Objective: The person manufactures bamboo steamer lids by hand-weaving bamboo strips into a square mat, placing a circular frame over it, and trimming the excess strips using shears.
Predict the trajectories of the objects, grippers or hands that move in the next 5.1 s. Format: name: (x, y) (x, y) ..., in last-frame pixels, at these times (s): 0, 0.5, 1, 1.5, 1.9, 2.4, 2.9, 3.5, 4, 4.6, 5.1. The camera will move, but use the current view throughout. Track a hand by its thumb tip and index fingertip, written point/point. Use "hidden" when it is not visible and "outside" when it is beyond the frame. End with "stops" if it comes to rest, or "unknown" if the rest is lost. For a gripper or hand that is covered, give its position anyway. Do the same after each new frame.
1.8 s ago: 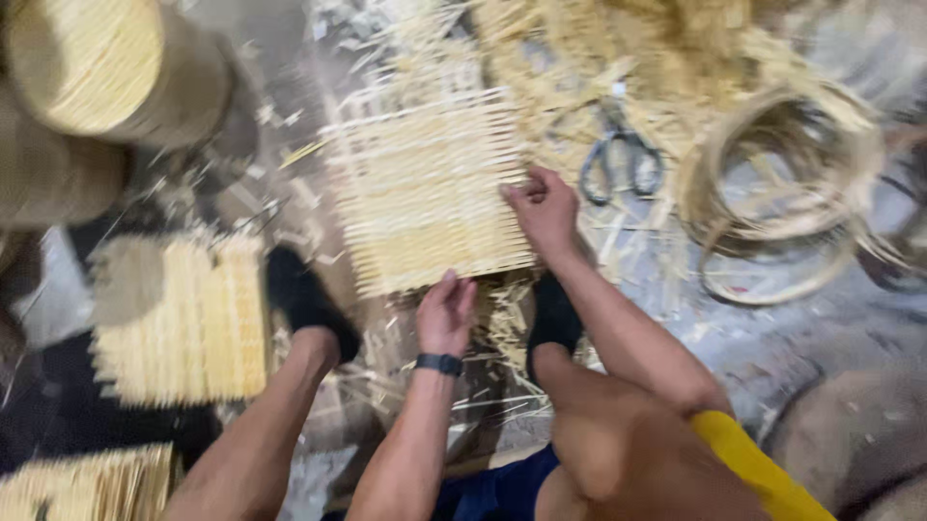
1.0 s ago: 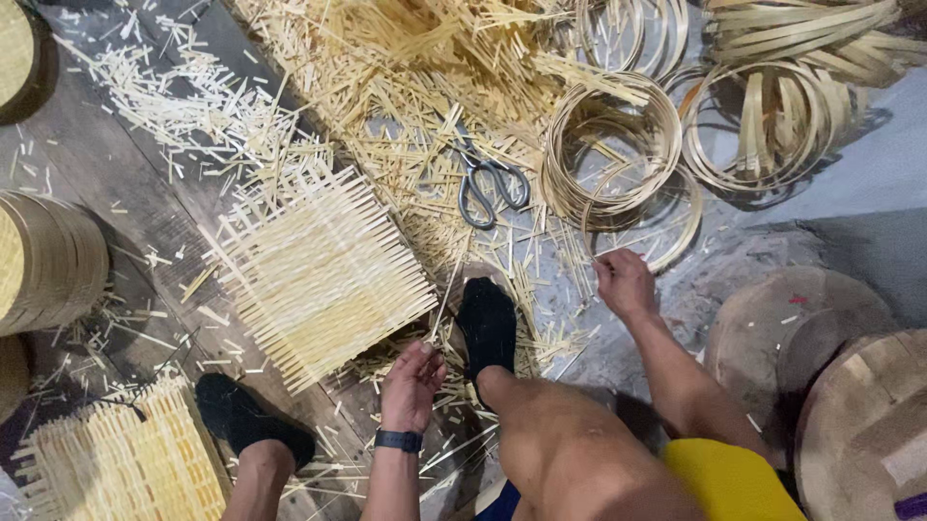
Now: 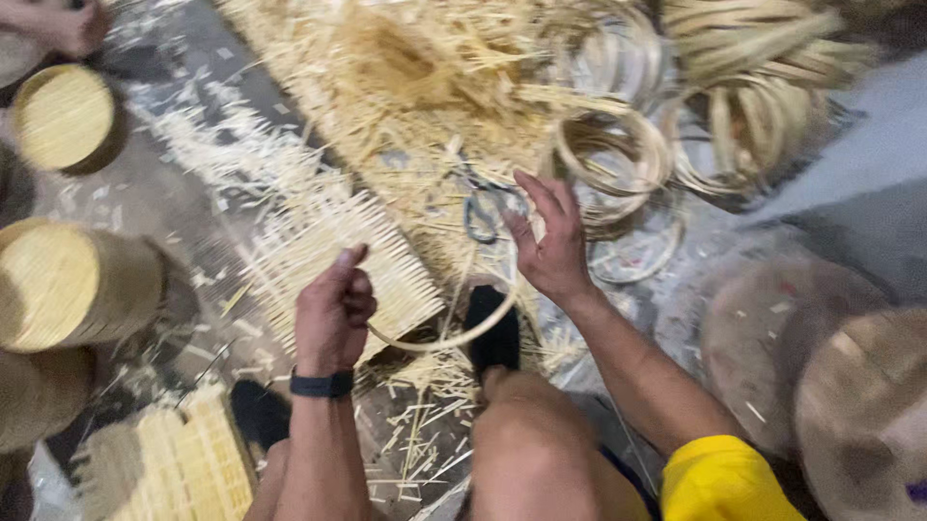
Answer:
bamboo hoop: (439, 282) (424, 376) (404, 339) (318, 313) (283, 323) (327, 326) (322, 330) (333, 302) (350, 298) stops
left hand: (346, 255)/(369, 251) (294, 261)/(356, 315) (257, 262)/(308, 299) (200, 288)/(229, 305) (164, 308)/(194, 333) (227, 317)/(251, 333) (227, 322)/(248, 337) (267, 330)/(267, 329) (302, 330)/(294, 331) stops
right hand: (497, 218)/(502, 188) (347, 317)/(342, 307) (304, 289)/(312, 271) (314, 181)/(339, 218) (324, 197)/(348, 238) (339, 218)/(369, 245) (350, 226)/(372, 261) (379, 260)/(381, 249) (393, 260)/(393, 251) (397, 260)/(400, 252) (403, 262)/(405, 257)

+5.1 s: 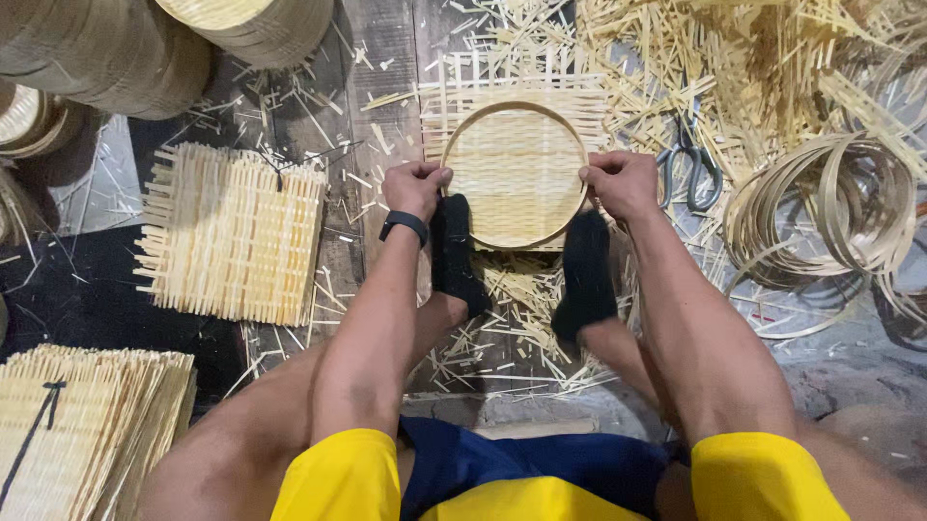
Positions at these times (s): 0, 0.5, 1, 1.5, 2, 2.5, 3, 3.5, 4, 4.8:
woven bamboo mat: (514, 159) (514, 159) (533, 160) (531, 173) (531, 173) (536, 168) (520, 187) (514, 188) (507, 191) (529, 176)
large metal shears: (687, 156) (687, 156) (687, 156) (687, 156) (687, 156) (687, 156) (687, 156) (687, 156) (687, 156) (672, 191)
left hand: (447, 172)/(438, 170) (460, 158)/(448, 145) (526, 108)/(524, 97) (526, 113)/(523, 101) (522, 112)/(520, 104) (521, 107)/(518, 107) (523, 108)/(515, 116) (456, 121)/(450, 119) (495, 139)/(481, 135) (536, 222)/(572, 127)
right hand: (584, 171)/(588, 166) (526, 218)/(544, 151) (492, 246)/(495, 187) (517, 251)/(533, 253) (517, 246)/(522, 253) (503, 239)/(500, 187) (558, 115)/(563, 149) (607, 114)/(602, 141) (807, 143)/(827, 156) (654, 227)/(666, 224)

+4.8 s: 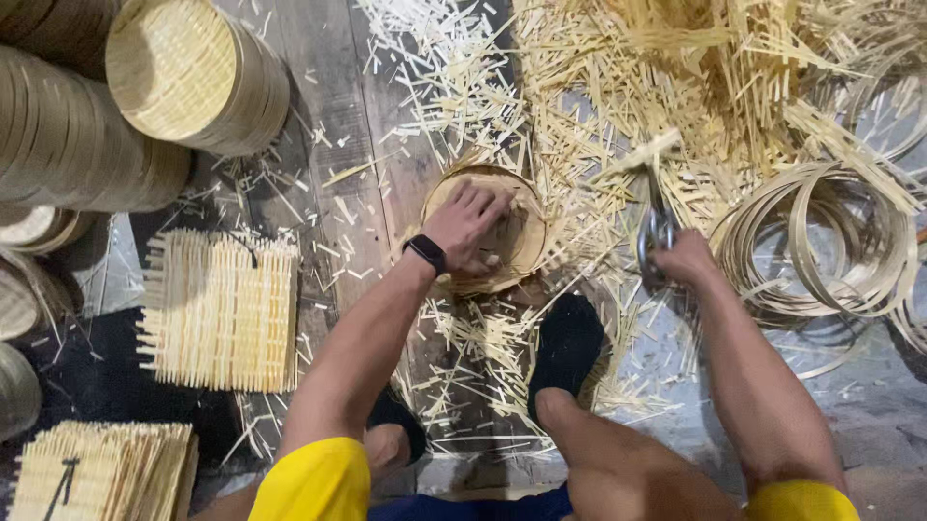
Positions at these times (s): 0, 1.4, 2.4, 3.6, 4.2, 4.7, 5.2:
woven bamboo mat: (482, 229) (483, 247) (469, 250) (467, 257) (474, 260) (478, 266) hidden
bamboo hoop: (482, 229) (483, 247) (470, 251) (467, 258) (475, 260) (478, 267) (471, 270)
large metal shears: (656, 224) (570, 211) (554, 216) (551, 216) (544, 217) (538, 220) (550, 225)
round wooden mold with block base: (485, 232) (484, 247) (470, 251) (467, 258) (476, 261) (477, 268) (468, 269)
left hand: (494, 275)/(512, 182) (512, 267)/(480, 202) (508, 239)/(448, 206) (504, 290)/(478, 221) (502, 296)/(490, 220) (520, 273)/(519, 259) (525, 287)/(509, 283)
right hand: (646, 261)/(663, 256) (590, 235)/(618, 217) (575, 226)/(598, 213) (572, 230)/(591, 213) (562, 231)/(590, 214) (574, 230)/(593, 218) (578, 234)/(594, 226)

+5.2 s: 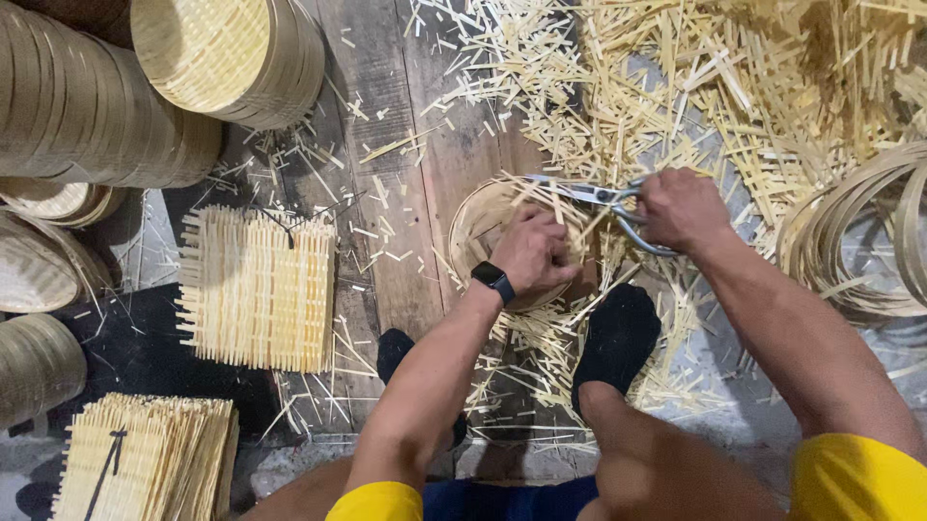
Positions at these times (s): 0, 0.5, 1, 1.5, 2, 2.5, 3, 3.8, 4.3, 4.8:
bamboo hoop: (517, 245) (518, 242) (527, 249) (525, 253) (537, 263) (530, 257) (536, 265) (527, 261) (529, 234) (532, 232)
large metal shears: (608, 198) (618, 214) (595, 204) (722, 167) (731, 170) (724, 168) (695, 273) (628, 220) (648, 208) (644, 192)
round wooden mold with block base: (517, 245) (519, 242) (528, 249) (524, 255) (534, 266) (529, 261) (536, 264) (526, 259) (527, 232) (530, 235)
left hand: (579, 266)/(561, 261) (562, 244)/(519, 208) (565, 258)/(534, 212) (522, 203)/(507, 186) (547, 194)/(531, 188) (474, 244)/(462, 247) (476, 251)/(470, 259) (469, 244)/(462, 257) (465, 238)/(467, 246) (507, 282)/(517, 288)
right hand: (638, 209)/(656, 200) (629, 233)/(668, 221) (610, 222)/(641, 204) (696, 199)/(735, 194) (587, 237)/(598, 239) (692, 211)/(743, 187) (675, 281)/(700, 280) (649, 239)/(673, 225) (636, 241)/(658, 229) (596, 245)/(600, 251)

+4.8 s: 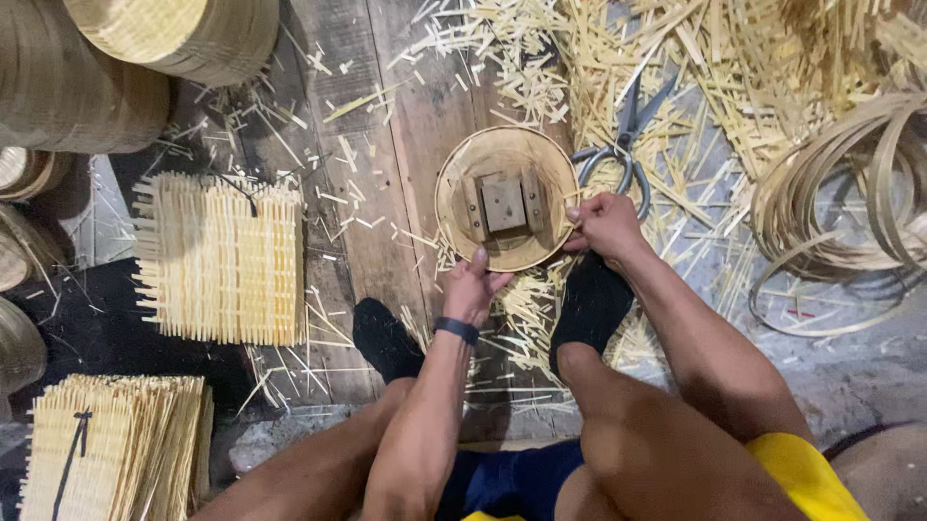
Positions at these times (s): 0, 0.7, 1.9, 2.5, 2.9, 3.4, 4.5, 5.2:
woven bamboo mat: hidden (524, 166) (466, 171) (474, 165) (467, 169) (472, 185) (468, 166) (465, 164)
bamboo hoop: (507, 198) (526, 171) (466, 171) (474, 165) (467, 169) (472, 185) (468, 166) (465, 164)
round wooden mold with block base: (504, 200) (530, 185) (654, 219) (646, 233) (644, 229) (696, 181) (692, 150) (692, 150)
left hand: (482, 249)/(492, 255) (483, 207)/(478, 170) (395, 208)/(391, 198) (436, 247)/(453, 223) (437, 243)/(450, 225) (400, 175)/(397, 177) stops
right hand: (570, 209)/(574, 215) (534, 196)/(532, 176) (694, 232)/(665, 194) (683, 247)/(653, 215) (674, 243)/(649, 213) (679, 190)/(729, 162) (534, 176)/(536, 174) (531, 169)/(533, 168)

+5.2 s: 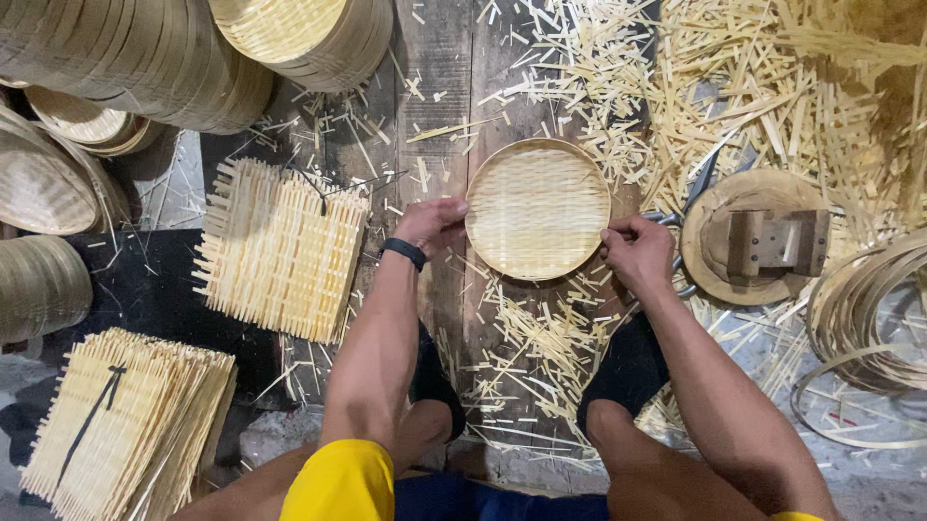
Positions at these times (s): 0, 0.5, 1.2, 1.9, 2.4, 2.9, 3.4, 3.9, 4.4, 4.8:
woven bamboo mat: (537, 210) (538, 210) (537, 208) (537, 206) (539, 194) outside outside stops
bamboo hoop: (537, 210) (538, 210) (537, 208) (537, 206) (539, 194) outside outside stops
round wooden mold with block base: (756, 237) (756, 237) (756, 237) (756, 237) (756, 237) (756, 237) (771, 243) (763, 212) (563, 222) (548, 214)
left hand: (463, 205)/(466, 202) (464, 207)/(468, 201) (466, 230)/(458, 221) (488, 245)/(478, 246) (492, 232)/(489, 235) (498, 14)/(505, 25) (585, 129)/(583, 132) (538, 274)/(539, 262) (504, 204)/(501, 183) (347, 239)/(308, 216)
right hand: (602, 227)/(603, 226) (605, 230)/(606, 229) (603, 232)/(606, 229) (592, 241)/(600, 237) (615, 254)/(616, 250) (711, 334)/(711, 332) (710, 289)/(786, 260) (740, 192)/(835, 175) (621, 240)/(622, 217) (616, 284)/(612, 279)

